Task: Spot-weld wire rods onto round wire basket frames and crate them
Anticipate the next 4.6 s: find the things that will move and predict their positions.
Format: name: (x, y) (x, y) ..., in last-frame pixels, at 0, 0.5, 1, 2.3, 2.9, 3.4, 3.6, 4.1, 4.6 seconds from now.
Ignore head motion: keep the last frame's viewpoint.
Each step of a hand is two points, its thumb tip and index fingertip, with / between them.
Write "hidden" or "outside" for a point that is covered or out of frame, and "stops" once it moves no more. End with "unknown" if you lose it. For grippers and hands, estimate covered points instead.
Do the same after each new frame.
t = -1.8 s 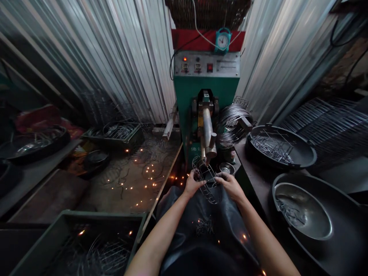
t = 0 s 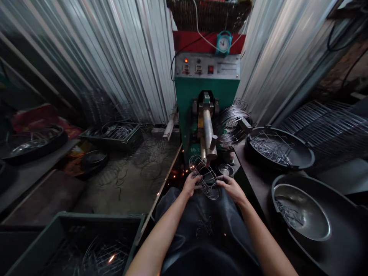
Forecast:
left hand: (202, 176)/(198, 173) (201, 176)/(200, 177) (200, 174)/(201, 177) (206, 186)/(203, 176) (205, 185)/(201, 173) (205, 186)/(201, 173) (205, 185)/(201, 173) (207, 187)/(200, 174) (204, 181)/(197, 169)
right hand: (216, 181)/(215, 181) (215, 178)/(214, 179) (215, 178)/(215, 178) (216, 178)/(215, 179) (216, 183)/(217, 185) (216, 180)/(217, 183) (216, 179)/(215, 181) (219, 191)/(219, 192) (214, 176)/(214, 177)

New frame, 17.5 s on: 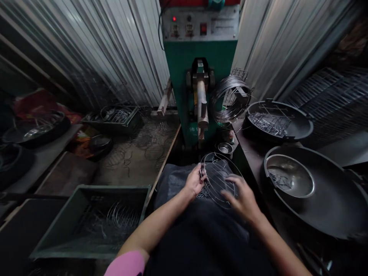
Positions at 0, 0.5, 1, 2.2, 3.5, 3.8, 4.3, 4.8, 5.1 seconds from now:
round wire basket frame: (220, 180) (204, 159) (190, 170) (205, 165) (204, 147) (204, 146) (203, 147) (203, 146) (206, 147)
left hand: (201, 162)/(204, 166) (200, 149)/(201, 151) (179, 157)/(179, 160) (197, 167)/(194, 152) (194, 147)/(195, 146) (194, 146)/(195, 145) (195, 146)/(193, 144) stops
right hand: (225, 189)/(225, 179) (219, 167)/(215, 164) (205, 172)/(204, 169) unknown

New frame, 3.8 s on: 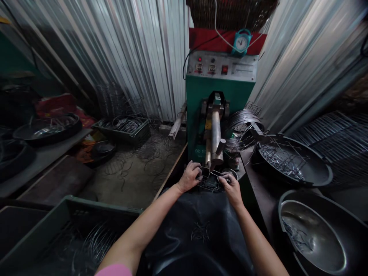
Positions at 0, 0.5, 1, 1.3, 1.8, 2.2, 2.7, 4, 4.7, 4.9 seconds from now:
round wire basket frame: (211, 180) (210, 181) (210, 180) (214, 181) (208, 180) (205, 184) (196, 183) (198, 194) (199, 186) (199, 186)
flat dark metal hand tool: hidden hidden hidden hidden hidden hidden hidden (255, 212) (238, 184) (235, 189)
left hand: (201, 177)/(201, 177) (201, 177)/(199, 176) (201, 177)/(199, 176) (200, 177)/(199, 174) (211, 199)/(206, 186) (212, 202)/(204, 187) (201, 192)/(192, 184) (204, 200)/(194, 196) (207, 191)/(197, 188) (208, 191)/(197, 188)
right hand: (220, 177)/(221, 181) (220, 175)/(222, 181) (220, 176)/(221, 180) (227, 183)/(227, 183) (229, 190)/(226, 189) (217, 197)/(215, 196) (234, 218)/(232, 208) (255, 212)/(253, 210) (234, 186)/(234, 181) (230, 193)/(231, 185)

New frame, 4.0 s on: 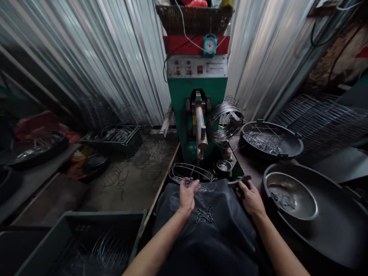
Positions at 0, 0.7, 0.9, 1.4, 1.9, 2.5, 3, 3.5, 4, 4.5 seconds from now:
round wire basket frame: (193, 177) (192, 171) (193, 171) (194, 174) (198, 169) (198, 165) stops
flat dark metal hand tool: (240, 181) (224, 162) (221, 166) (217, 168) (211, 160) (210, 156) (209, 154) (222, 162) (211, 162) (209, 154)
left hand: (198, 180)/(189, 179) (200, 173)/(192, 174) (200, 173)/(192, 174) (204, 177)/(195, 177) (204, 171)/(197, 172) (205, 167)/(198, 167) (205, 166)/(199, 167) (202, 168)/(196, 169) (194, 168)/(190, 170) (193, 164)/(190, 167)
right hand: (239, 180)/(239, 180) (220, 164)/(221, 160) (218, 169)/(219, 164) (211, 171)/(212, 169) (207, 163)/(208, 162) (206, 159)/(208, 158) (205, 157)/(207, 157) (219, 161)/(218, 160) (207, 163)/(208, 161) (205, 158)/(206, 157)

